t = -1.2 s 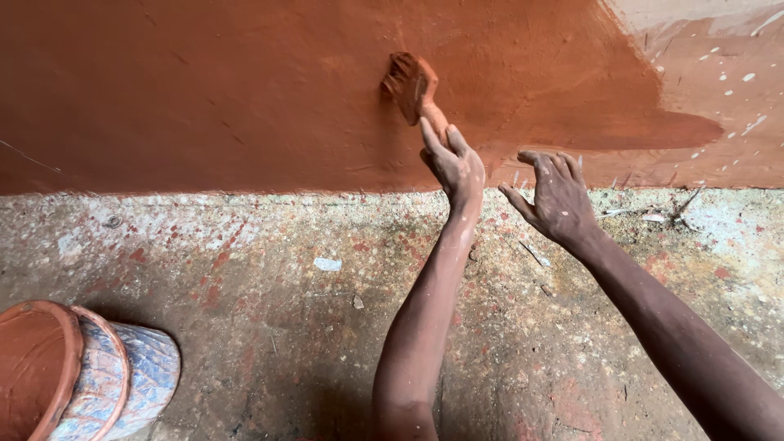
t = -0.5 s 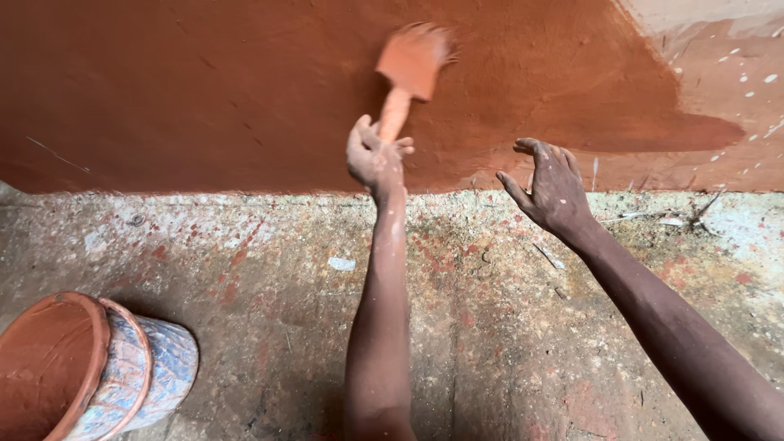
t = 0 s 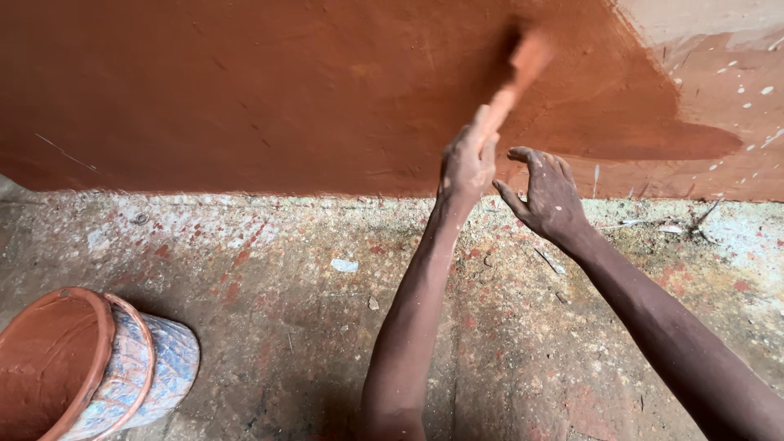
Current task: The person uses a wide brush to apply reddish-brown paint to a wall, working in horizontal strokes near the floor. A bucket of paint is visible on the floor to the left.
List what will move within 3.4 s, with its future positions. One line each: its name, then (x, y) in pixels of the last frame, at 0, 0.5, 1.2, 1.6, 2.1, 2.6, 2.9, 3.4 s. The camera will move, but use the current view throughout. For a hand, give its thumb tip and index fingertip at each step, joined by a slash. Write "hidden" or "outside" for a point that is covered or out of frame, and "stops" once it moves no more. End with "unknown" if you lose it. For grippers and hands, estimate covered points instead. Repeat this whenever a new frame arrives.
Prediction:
wide paint-covered brush: (517, 76) (400, 73) (377, 69) (472, 82) (502, 100) (574, 168) (582, 156) (632, 173)
left hand: (487, 137)/(480, 113) (421, 130)/(425, 115) (403, 140)/(410, 125) (449, 152)/(464, 150) (491, 155)/(501, 159) (536, 191)/(517, 160) (509, 185)/(492, 165) (486, 195)/(466, 185)
right hand: (497, 186)/(516, 151) (519, 186)/(540, 154) (514, 180)/(533, 150) (512, 180)/(531, 149) (522, 161)/(533, 151) (569, 181)/(562, 184) (569, 197)/(585, 181) (614, 207)/(633, 203)

